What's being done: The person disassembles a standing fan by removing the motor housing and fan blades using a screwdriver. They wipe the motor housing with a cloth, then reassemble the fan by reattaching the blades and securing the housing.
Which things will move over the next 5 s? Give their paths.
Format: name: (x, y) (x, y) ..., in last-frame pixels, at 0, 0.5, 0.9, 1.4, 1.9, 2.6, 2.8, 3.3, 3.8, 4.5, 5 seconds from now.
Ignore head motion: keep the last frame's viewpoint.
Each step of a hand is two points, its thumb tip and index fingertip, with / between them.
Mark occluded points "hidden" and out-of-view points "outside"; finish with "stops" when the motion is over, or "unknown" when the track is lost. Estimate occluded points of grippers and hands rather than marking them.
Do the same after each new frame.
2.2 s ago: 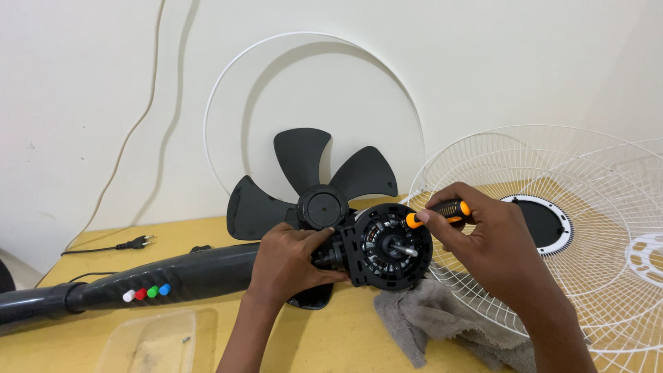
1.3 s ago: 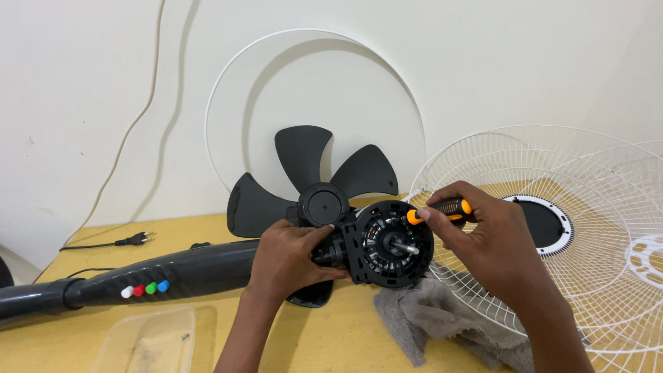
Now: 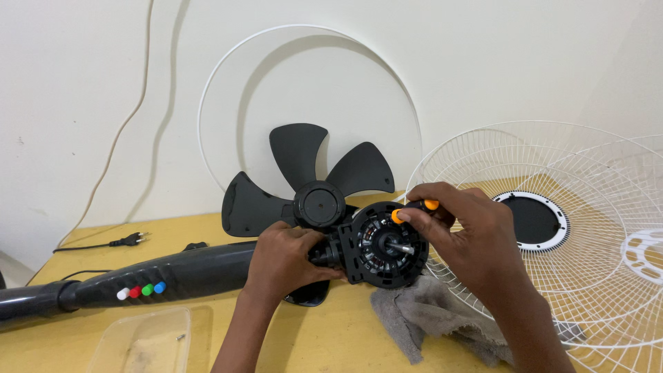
orange and black screwdriver: (414, 209) (416, 207) (407, 214) (414, 227) (407, 205) (403, 197) (410, 200) (407, 196) (410, 207) (408, 202) (413, 200)
left hand: (343, 280)/(320, 241) (344, 280)/(321, 240) (343, 281)/(321, 243) (344, 282)/(321, 245) (345, 284)/(323, 245) (349, 287)/(323, 254) stops
right hand: (403, 218)/(412, 195) (410, 216)/(425, 195) (408, 222)/(428, 212) (393, 226)/(399, 194) (399, 208)/(404, 188) (413, 195)/(407, 164) (401, 204)/(411, 176) (405, 193)/(415, 161) (409, 204)/(424, 191) (390, 203)/(407, 184) (396, 203)/(419, 168)

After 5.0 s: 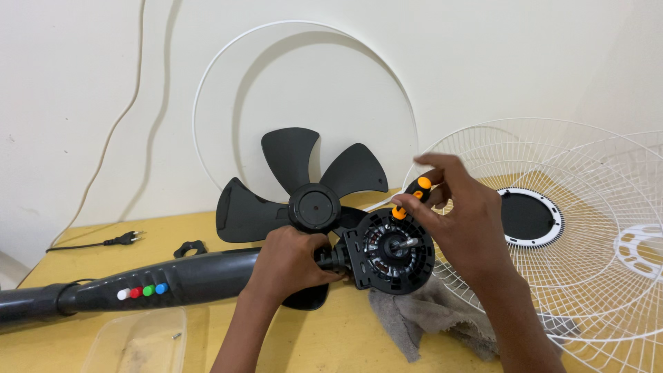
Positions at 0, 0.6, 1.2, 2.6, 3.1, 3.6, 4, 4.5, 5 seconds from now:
orange and black screwdriver: (412, 197) (409, 194) (401, 197) (404, 197) (400, 194) (402, 194) (403, 198) (404, 195) (394, 199)
left hand: (341, 272)/(320, 255) (340, 280)/(324, 257) (342, 287)/(323, 258) stops
right hand: (395, 200)/(418, 165) (398, 196)/(413, 167) (403, 201)/(398, 167) (398, 203)/(412, 175) (403, 196)/(407, 170) (410, 192)/(405, 163) (393, 200)/(403, 175) (396, 195)/(410, 177) (401, 201)/(389, 168)

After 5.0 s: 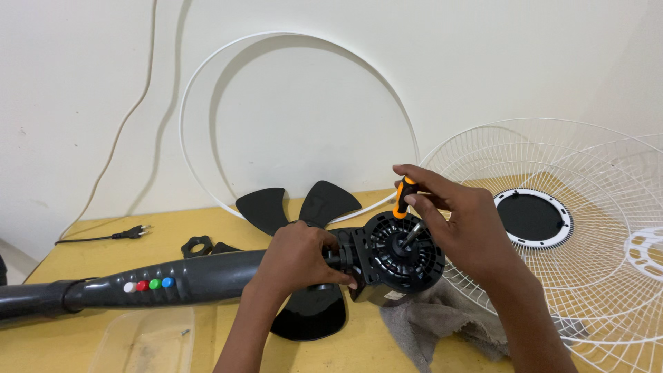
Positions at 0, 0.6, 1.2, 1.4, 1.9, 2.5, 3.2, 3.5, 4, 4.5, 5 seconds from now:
orange and black screwdriver: (403, 198) (412, 194) (415, 194) (415, 195) (424, 194) (502, 158) (424, 220) (428, 222) (425, 222) (424, 221) (422, 217)
black five-blade fan propeller: (305, 231) (305, 231) (305, 231) (305, 231) (305, 231) (305, 231) (301, 235) (302, 232) (309, 206) (304, 154) (313, 161)
black standing fan body with motor: (397, 255) (397, 255) (396, 255) (395, 255) (398, 257) (395, 254) (389, 254) (392, 257) (386, 257) (385, 255) (383, 252)
left hand: (353, 287)/(329, 256) (354, 287)/(331, 254) (356, 286)/(331, 256) (356, 286)/(331, 256) (355, 289)/(331, 255) (353, 289)/(329, 254) (326, 224)/(305, 208) (310, 254)/(305, 219) (314, 239)/(316, 174) (313, 178)/(319, 128) (321, 191)/(331, 131)
right hand: (410, 200)/(398, 166) (406, 197)/(412, 174) (407, 191)/(418, 175) (406, 192)/(419, 178) (410, 187)/(434, 184) (525, 150)/(529, 148) (406, 229)/(414, 224) (408, 235)/(423, 230) (405, 238)/(423, 235) (402, 232)/(419, 232) (399, 223)/(413, 229)

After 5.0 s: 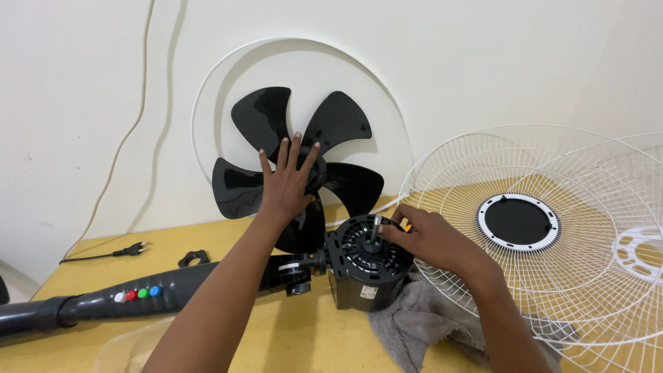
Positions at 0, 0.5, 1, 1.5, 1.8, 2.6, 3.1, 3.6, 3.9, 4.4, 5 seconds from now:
orange and black screwdriver: (405, 224) (405, 224) (402, 223) (401, 223) (401, 223) (408, 217) (410, 195) (203, 311) (195, 323) (194, 335) (431, 197)
black five-blade fan propeller: (302, 172) (307, 202) (306, 214) (488, 114) (518, 200) (501, 218) stops
black standing fan body with motor: (368, 260) (369, 261) (366, 258) (369, 266) (357, 255) (370, 251) (360, 254) (360, 253) (360, 251) (360, 254) (354, 257)
small metal screw: hidden hidden hidden hidden hidden hidden outside outside outside (221, 322) (371, 192)
left hand: (311, 201)/(318, 142) (316, 224)/(316, 158) (313, 243)/(319, 186) (488, 155)/(504, 78) (517, 228)/(537, 176) (347, 242)/(323, 178) (338, 287)/(316, 227) (345, 278)/(311, 224) (343, 278)/(311, 224) (343, 281)/(310, 226) (335, 285)/(306, 229)
right hand: (382, 231)/(398, 236) (382, 228)/(393, 235) (380, 227)/(391, 232) (377, 228)/(388, 224) (372, 229)/(391, 232) (380, 220)/(390, 222) (386, 217)/(393, 190) (145, 354)/(130, 366) (154, 366)/(147, 372) (144, 370)/(136, 372) (376, 192)/(387, 184)

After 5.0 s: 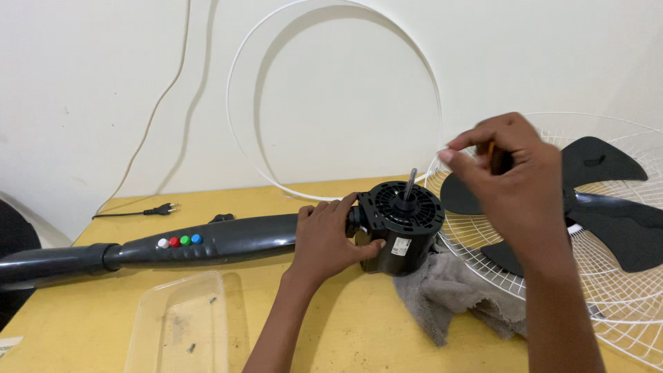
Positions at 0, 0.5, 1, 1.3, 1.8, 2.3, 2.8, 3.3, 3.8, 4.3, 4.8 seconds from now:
orange and black screwdriver: (497, 159) (451, 188) (453, 196) hidden hidden hidden (458, 205) hidden hidden hidden (455, 192)
small metal screw: (442, 150) (424, 191) (432, 207) (426, 211) (426, 209) (426, 210) (429, 217) (427, 218) (429, 214) (426, 210) hidden
left hand: (380, 249)/(352, 196) (392, 255)/(369, 182) (383, 269)/(388, 186) (388, 269)/(390, 186) (390, 266)/(386, 184) (393, 269)/(378, 176) (390, 272)/(373, 203) (390, 270)/(372, 202) (390, 269)/(373, 202) (392, 269)/(372, 201) (390, 270)/(370, 196)
right hand: (442, 153)/(453, 147) (425, 197)/(433, 192) (432, 212)/(436, 208) (428, 216)/(431, 212) (428, 212)/(432, 211) (426, 210)/(438, 211) (427, 217)/(439, 222) (424, 220)/(437, 223) (428, 213)/(447, 221) (423, 213)/(441, 220) (422, 203)/(438, 208)

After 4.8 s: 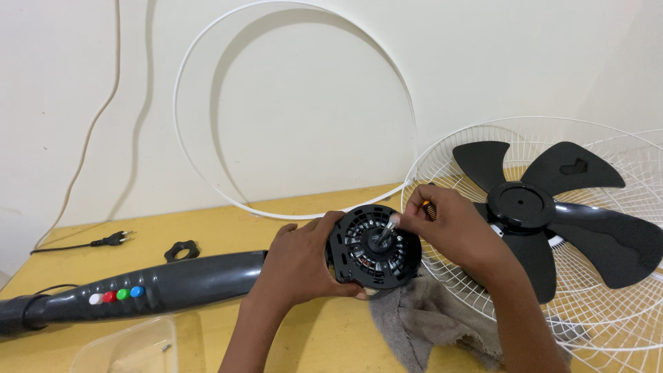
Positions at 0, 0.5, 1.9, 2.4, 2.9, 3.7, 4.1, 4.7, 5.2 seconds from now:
orange and black screwdriver: (429, 209) (430, 205) (419, 181) (402, 183) (407, 182) (403, 184) (416, 181) (430, 219) (426, 222)
left hand: (363, 298)/(339, 214) (363, 285)/(324, 217) (363, 285)/(324, 216) (357, 280)/(326, 230) (355, 278)/(327, 228) (355, 278)/(325, 227) (354, 280)/(325, 227) (324, 297)/(319, 219) (294, 294)/(283, 266)
right hand: (394, 222)/(412, 226) (401, 215)/(411, 207) (409, 177)/(414, 151) (391, 188)/(399, 156) (394, 178)/(413, 161) (394, 186)/(401, 158) (403, 185)/(415, 153) (406, 224)/(411, 226) (402, 238)/(414, 239)

